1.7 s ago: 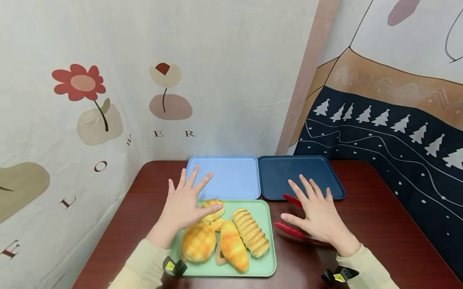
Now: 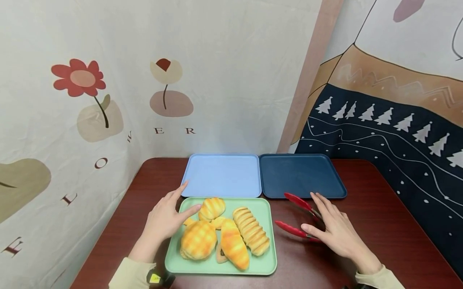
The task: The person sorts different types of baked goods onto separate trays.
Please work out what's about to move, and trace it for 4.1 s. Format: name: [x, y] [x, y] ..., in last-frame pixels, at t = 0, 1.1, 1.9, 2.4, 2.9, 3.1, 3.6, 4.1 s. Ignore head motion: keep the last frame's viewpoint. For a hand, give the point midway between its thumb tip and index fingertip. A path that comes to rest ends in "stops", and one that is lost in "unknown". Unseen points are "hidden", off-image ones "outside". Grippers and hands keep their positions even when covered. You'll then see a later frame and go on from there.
red-tipped metal tongs: [304, 234] [304, 234] [305, 234] [305, 234] [299, 235] [294, 237] [285, 241] [279, 246]
left hand: [187, 193] [179, 202] [175, 208] stops
right hand: [301, 208] [304, 219] [303, 224] [303, 225] [297, 227] [293, 229] [284, 234] [278, 239]

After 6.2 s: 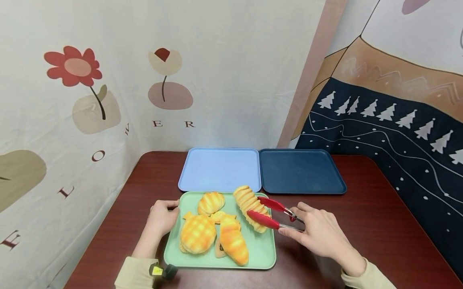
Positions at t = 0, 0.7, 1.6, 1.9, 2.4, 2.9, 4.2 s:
red-tipped metal tongs: [279, 226] [279, 212] [275, 194] [273, 190] [269, 183] [269, 179] [264, 181]
long ridged bread roll: [252, 208] [252, 197] [248, 187] [247, 183] [243, 179] [243, 177] [239, 181]
right hand: [277, 223] [278, 207] [272, 188] [270, 183] [265, 176] [263, 172] [258, 172]

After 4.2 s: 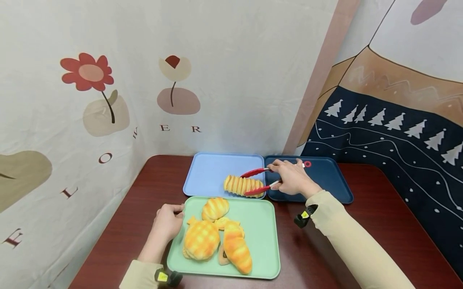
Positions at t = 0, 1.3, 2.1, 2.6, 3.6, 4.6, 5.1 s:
red-tipped metal tongs: [269, 187] [273, 196] [269, 219] [270, 237] [262, 264] [264, 263] [270, 246]
golden croissant: [237, 250] [237, 250] [237, 250] [237, 250] [237, 250] [239, 247] [247, 229]
right hand: [263, 178] [270, 184] [266, 206] [268, 224] [261, 251] [262, 259] [270, 241]

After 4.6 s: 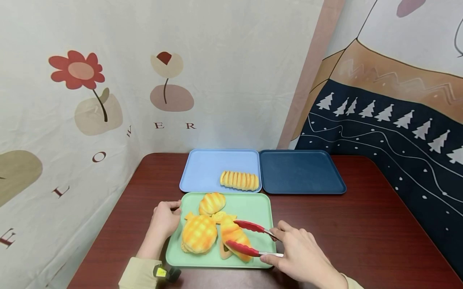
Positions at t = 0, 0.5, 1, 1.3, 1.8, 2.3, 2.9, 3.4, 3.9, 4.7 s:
red-tipped metal tongs: [260, 254] [265, 237] [273, 219] [274, 208] [277, 192] [276, 180] [273, 170] [271, 164] [267, 160] [263, 161]
golden croissant: [236, 239] [243, 222] [250, 205] [251, 197] [253, 182] [252, 171] [251, 165] [249, 161] [246, 159] [243, 161]
right hand: [257, 250] [265, 233] [273, 212] [274, 202] [275, 184] [273, 171] [269, 162] [266, 156] [263, 152] [257, 152]

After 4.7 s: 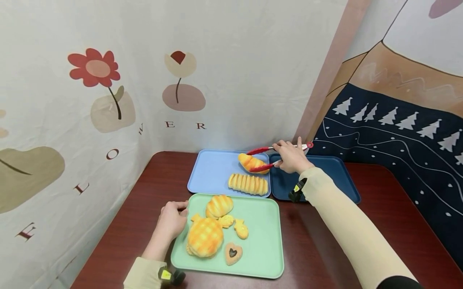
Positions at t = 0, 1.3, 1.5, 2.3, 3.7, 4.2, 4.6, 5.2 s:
red-tipped metal tongs: [273, 165] [271, 169] [271, 171] [257, 194] [244, 214] [243, 211] [241, 204] [239, 188]
small striped oval bun: [220, 206] [220, 206] [220, 206] [220, 206] [219, 206] [219, 205] [216, 197] [215, 179]
right hand: [268, 156] [271, 159] [270, 162] [254, 183] [241, 206] [240, 204] [239, 197] [237, 182]

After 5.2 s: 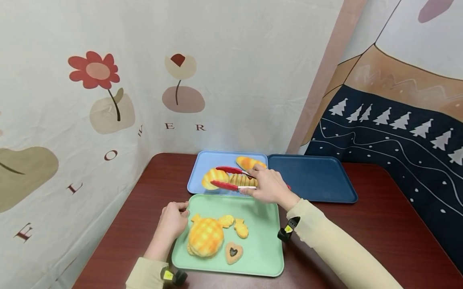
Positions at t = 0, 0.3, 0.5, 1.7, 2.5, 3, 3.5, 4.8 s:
red-tipped metal tongs: [238, 188] [237, 179] [236, 176] [235, 167] [234, 169] [238, 168] [241, 170] [243, 196]
small striped oval bun: [215, 179] [216, 171] [217, 167] [221, 161] stops
right hand: [236, 182] [234, 175] [235, 171] [235, 166] [235, 168] [238, 163] [242, 163] [243, 187]

